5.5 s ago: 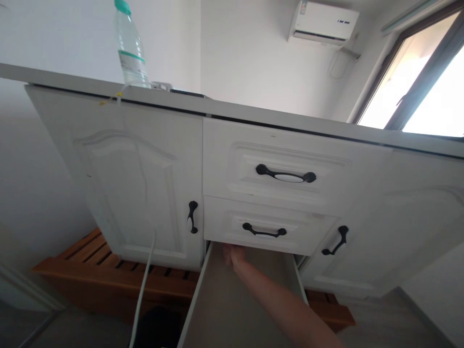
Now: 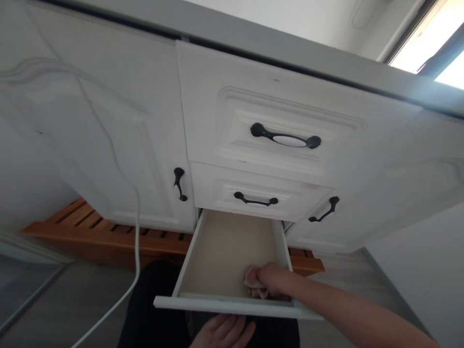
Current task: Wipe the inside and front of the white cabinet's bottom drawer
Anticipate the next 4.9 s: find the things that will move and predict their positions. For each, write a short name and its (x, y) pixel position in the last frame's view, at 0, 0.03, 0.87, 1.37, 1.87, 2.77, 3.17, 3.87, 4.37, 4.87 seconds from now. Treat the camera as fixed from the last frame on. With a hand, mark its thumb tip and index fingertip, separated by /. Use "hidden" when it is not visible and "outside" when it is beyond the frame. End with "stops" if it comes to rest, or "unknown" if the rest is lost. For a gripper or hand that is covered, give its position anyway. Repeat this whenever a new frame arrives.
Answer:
white drawer with black handle: (236, 266) (236, 267) (240, 262) (238, 264) (234, 264) (236, 252) (239, 226) (244, 228) stops
pale cloth with red lettering: (255, 281) (254, 281) (203, 285) (158, 289) (224, 322) (319, 313) (285, 269) (224, 225) (197, 222) (263, 236)
left hand: (241, 339)/(252, 329) (241, 338)/(252, 329) (244, 334)/(254, 328) (241, 343)/(254, 328) (235, 336)/(247, 326) (244, 295)/(254, 280) (237, 241)/(253, 233) (160, 291)/(162, 273) (153, 291)/(148, 278) (157, 288)/(151, 275)

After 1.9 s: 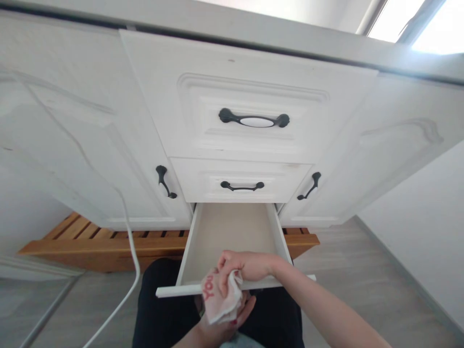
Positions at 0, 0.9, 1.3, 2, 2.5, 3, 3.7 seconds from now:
white drawer with black handle: (234, 249) (234, 238) (234, 215) (240, 216) stops
pale cloth with red lettering: (221, 296) (311, 277) (278, 245) (217, 214) (191, 216) (257, 220) (194, 214)
left hand: (240, 310)/(250, 299) (244, 274)/(251, 259) (233, 228)/(247, 218) (167, 283)/(166, 267) (159, 284)/(154, 274) (163, 281)/(156, 271) (165, 280)/(158, 270)
right hand: (233, 286)/(231, 299) (322, 296)/(311, 281) (290, 264)/(279, 246) (224, 217)/(216, 212) (184, 223)/(179, 220) (264, 219)/(256, 214) (201, 216)/(190, 207)

